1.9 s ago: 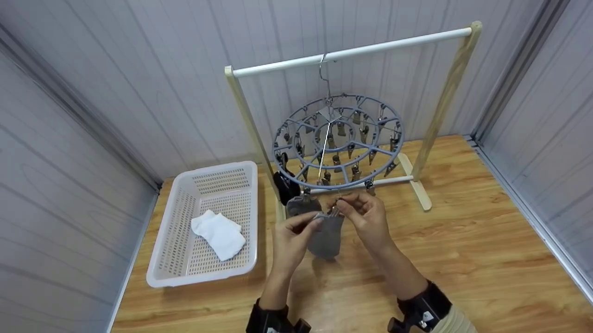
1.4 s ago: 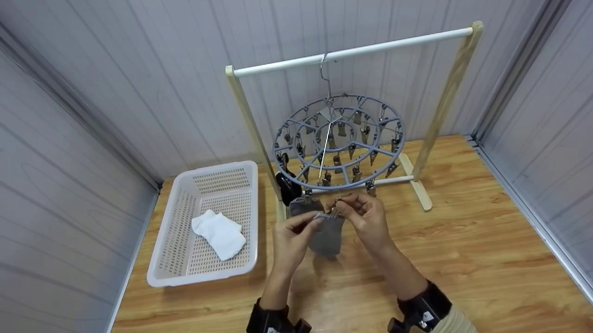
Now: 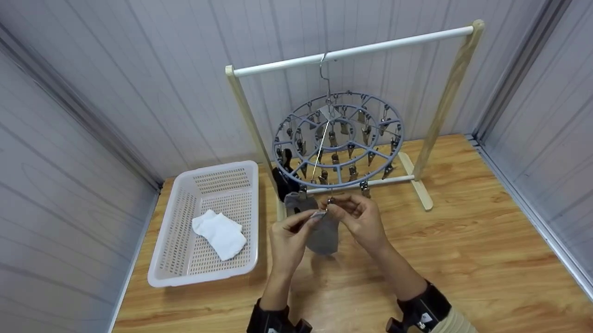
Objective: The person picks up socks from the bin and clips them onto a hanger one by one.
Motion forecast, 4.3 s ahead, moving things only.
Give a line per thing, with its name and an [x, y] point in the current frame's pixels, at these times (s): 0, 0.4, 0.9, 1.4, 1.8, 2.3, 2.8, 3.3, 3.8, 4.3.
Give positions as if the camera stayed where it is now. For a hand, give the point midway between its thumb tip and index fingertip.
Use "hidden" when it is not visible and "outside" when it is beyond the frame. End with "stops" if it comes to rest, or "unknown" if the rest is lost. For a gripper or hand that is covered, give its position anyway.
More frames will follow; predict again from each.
gray sock: [322, 232] [315, 231] [305, 229] [297, 227] [295, 227] [298, 229] [299, 230] [307, 226] [316, 218] [322, 214]
left hand: [314, 213] [306, 211] [294, 208] [284, 207] [284, 207] [287, 207] [289, 208] [292, 211] stops
right hand: [328, 203] [329, 198] [347, 190] [353, 190] [348, 190] [341, 190] stops

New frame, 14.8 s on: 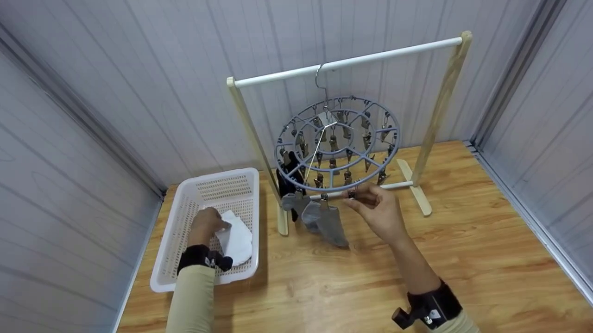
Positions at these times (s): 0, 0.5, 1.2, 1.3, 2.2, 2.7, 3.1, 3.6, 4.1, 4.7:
white sock: [235, 238] [235, 240] [234, 233] [234, 233] [236, 215] [249, 218] [269, 226] [288, 231] [305, 237] [315, 239]
left hand: [223, 223] [220, 226] [221, 209] [223, 209] [225, 195] [230, 201] [245, 212] [272, 215] [292, 219] [304, 221]
right hand: [346, 196] [346, 197] [346, 196] [346, 196] [345, 196] [346, 196] [346, 195] [345, 197] [341, 198] [336, 205]

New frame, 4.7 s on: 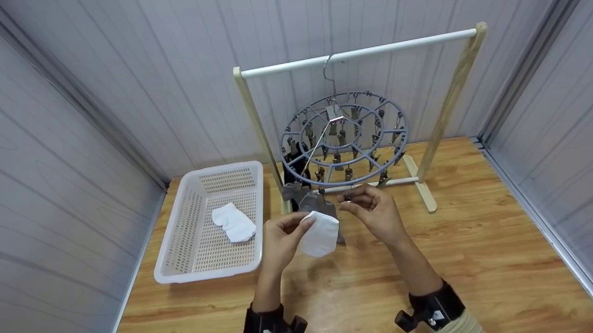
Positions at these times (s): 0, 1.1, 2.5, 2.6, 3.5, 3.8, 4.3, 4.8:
white sock: [320, 233] [322, 233] [324, 236] [324, 236] [308, 231] [300, 231] [295, 231] [294, 230]
left hand: [309, 215] [314, 215] [318, 215] [318, 215] [300, 211] [290, 209] [285, 209] [283, 209]
right hand: [341, 199] [344, 200] [334, 206] [334, 206] [340, 197] [353, 192] [352, 190] [343, 192]

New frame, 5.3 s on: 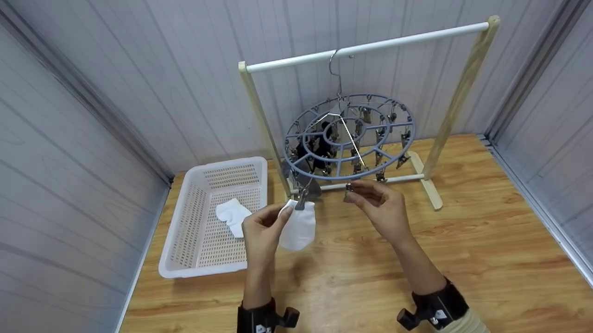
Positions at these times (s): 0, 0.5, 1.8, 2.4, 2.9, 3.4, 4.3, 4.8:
white sock: [297, 226] [300, 226] [300, 226] [313, 218] [315, 215] [319, 210] stops
left hand: [287, 204] [288, 205] [289, 205] [294, 209] [295, 210] [297, 209] [274, 200] [253, 188]

